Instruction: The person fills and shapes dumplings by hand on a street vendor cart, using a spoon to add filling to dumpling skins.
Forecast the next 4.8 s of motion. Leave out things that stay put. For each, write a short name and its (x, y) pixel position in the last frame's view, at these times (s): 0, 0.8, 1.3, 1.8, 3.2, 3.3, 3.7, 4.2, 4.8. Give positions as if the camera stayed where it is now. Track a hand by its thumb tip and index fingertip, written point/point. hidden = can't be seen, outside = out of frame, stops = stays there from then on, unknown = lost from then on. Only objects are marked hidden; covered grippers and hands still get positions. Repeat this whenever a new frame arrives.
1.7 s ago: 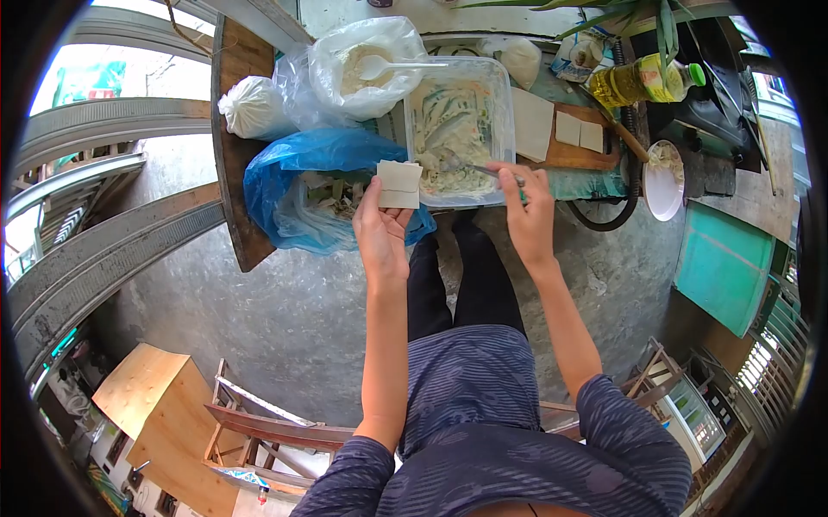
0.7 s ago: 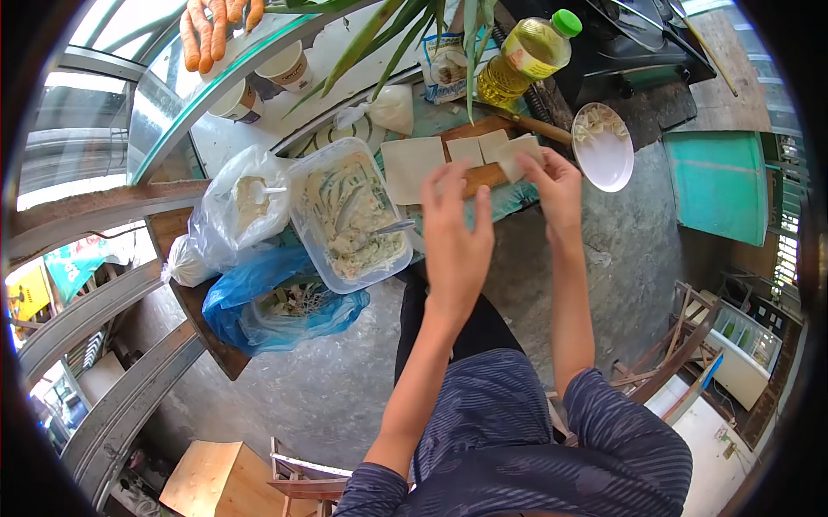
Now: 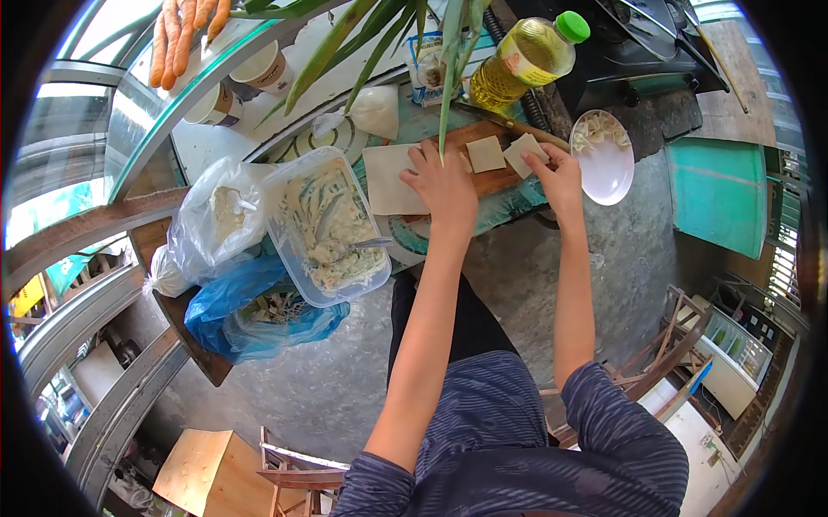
metal spoon: (360, 244) (360, 244) (360, 244) (360, 244) (360, 244) (360, 244) (360, 244) (337, 244) (363, 253)
square dumpling skin: (524, 155) (480, 154) (480, 158) (480, 163) (474, 187) (480, 188) (375, 316) (291, 344) (289, 304)
left hand: (457, 171)/(450, 150) (456, 164)/(446, 158) (451, 185)/(436, 164) (473, 222)/(467, 211) (441, 210)/(446, 206) (451, 218)/(456, 209) (353, 298)/(380, 274) (276, 344)/(281, 322) (264, 310)/(286, 286)
right hand: (525, 156)/(528, 149) (473, 162)/(469, 146) (462, 168)/(455, 145) (466, 165)/(469, 159) (473, 200)/(474, 187) (472, 202)/(475, 190) (382, 302)/(369, 254) (334, 250)/(331, 250) (434, 269)/(410, 279)

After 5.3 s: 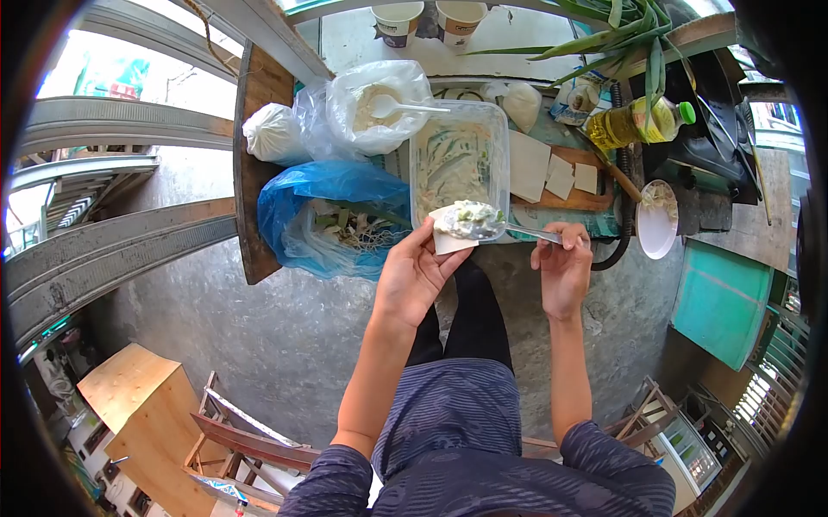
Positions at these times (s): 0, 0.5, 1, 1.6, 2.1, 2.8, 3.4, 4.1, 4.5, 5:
metal spoon: (507, 227) (521, 204) hidden hidden hidden hidden hidden hidden hidden hidden
square dumpling skin: (452, 235) (413, 223) (449, 239) (475, 272) (503, 276) (544, 328) (586, 393) (682, 283) (671, 232) (648, 202)
left hand: (423, 217)/(448, 213) (383, 215)/(410, 203) (408, 275)/(441, 238) (436, 374)/(491, 303) (480, 391)/(534, 309) (518, 450)/(528, 366) (583, 466)/(608, 454) (699, 301)/(702, 293) (687, 241)/(690, 232) (666, 212)/(669, 201)
right hand: (580, 237)/(567, 247) (580, 224)/(567, 230) (497, 270)/(501, 239) (508, 335)/(503, 286) (527, 341)/(541, 304) (564, 416)/(573, 388) (598, 460)/(627, 462) (707, 314)/(710, 304) (692, 246)/(691, 240) (671, 216)/(672, 213)

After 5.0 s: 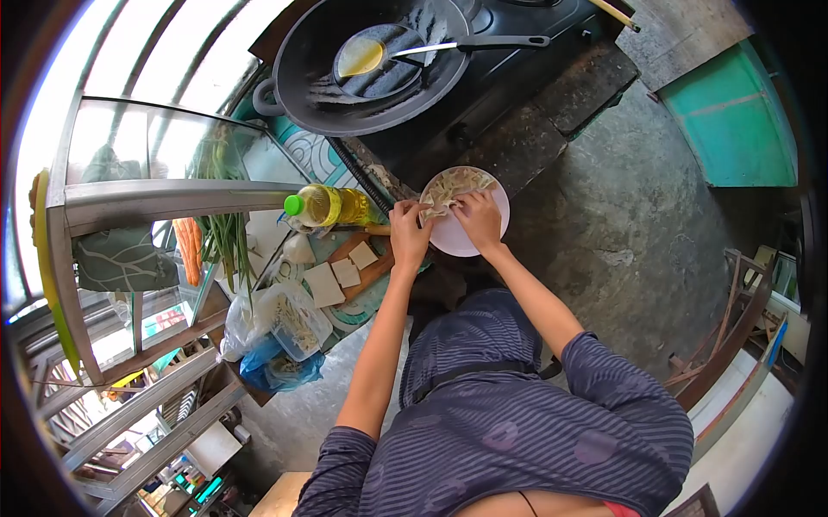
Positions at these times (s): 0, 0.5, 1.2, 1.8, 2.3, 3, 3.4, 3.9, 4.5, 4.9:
left hand: (432, 220)/(427, 207) (429, 226)/(422, 215) (348, 362)/(344, 354) (288, 383)/(284, 379) (287, 391)/(285, 387) (346, 299)/(354, 298) (335, 282)/(341, 279) (336, 283)/(341, 278) (333, 282)/(341, 280) (329, 285)/(338, 282)
right hand: (455, 207)/(458, 200) (460, 213)/(463, 200) (353, 285)/(348, 267) (348, 285)/(346, 272) (343, 275)/(346, 267) (344, 281)/(345, 273) (336, 295)/(330, 282) (336, 291)/(324, 267) (342, 278)/(330, 262) (345, 280)/(335, 269)

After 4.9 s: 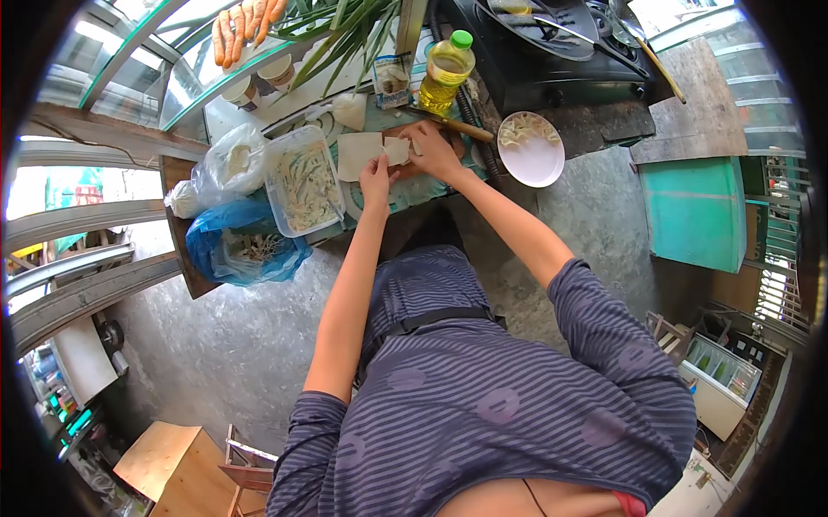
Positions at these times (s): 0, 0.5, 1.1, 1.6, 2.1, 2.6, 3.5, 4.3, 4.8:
metal spoon: (331, 208) (331, 208) (331, 208) (331, 208) (329, 204) (327, 199) (286, 202) (303, 192) (317, 156)
square dumpling skin: (397, 150) (395, 157) (400, 136) (408, 118) (334, 225) (250, 270) (289, 236) (255, 243) (274, 204)
left hand: (383, 154)/(389, 156) (377, 153)/(381, 153) (394, 146)/(396, 144) (394, 147)/(393, 145) (317, 227)/(333, 218) (237, 276)/(248, 262) (277, 241)/(289, 232) (251, 249)/(259, 241) (261, 208)/(276, 204)
right hand: (409, 154)/(403, 137) (397, 158)/(397, 155) (406, 132)/(402, 138) (414, 119)/(408, 125) (340, 230)/(353, 228) (314, 209)/(322, 199) (276, 213)/(283, 206) (321, 161)/(311, 184) (352, 141)/(333, 154)

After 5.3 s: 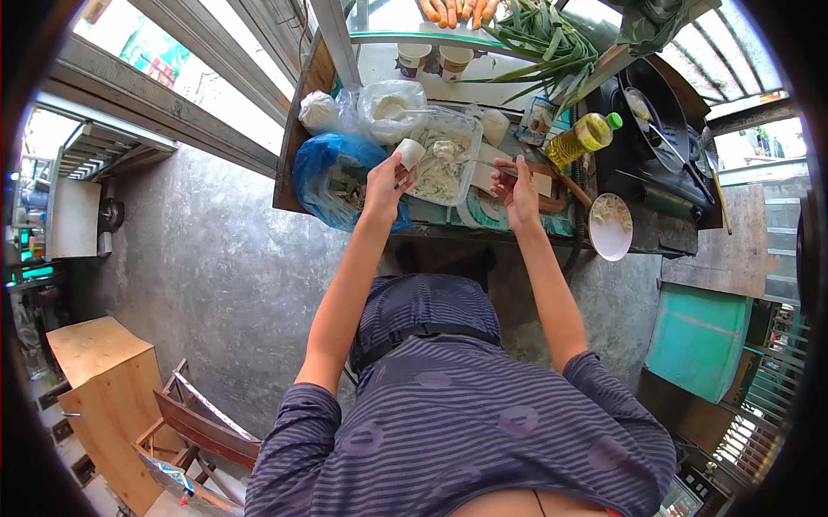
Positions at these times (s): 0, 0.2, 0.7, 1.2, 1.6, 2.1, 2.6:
metal spoon: (476, 160) (477, 158) (470, 144) (470, 153) (473, 153) (470, 172) (460, 201)
square dumpling skin: (409, 153) (407, 153) (417, 154) (427, 155) (425, 153) (418, 146) (446, 166)
left hand: (398, 153)/(406, 154) (393, 151)/(402, 152) (402, 151)/(415, 151) (411, 151)/(430, 150) (408, 151)/(426, 150) (398, 145)/(417, 146) (427, 152)/(444, 163)
right hand: (522, 157)/(496, 163) (521, 156)/(496, 161) (525, 145)/(496, 152) (514, 157)/(500, 173) (521, 160)/(507, 176) (500, 165)/(479, 175) (458, 180)/(453, 164)

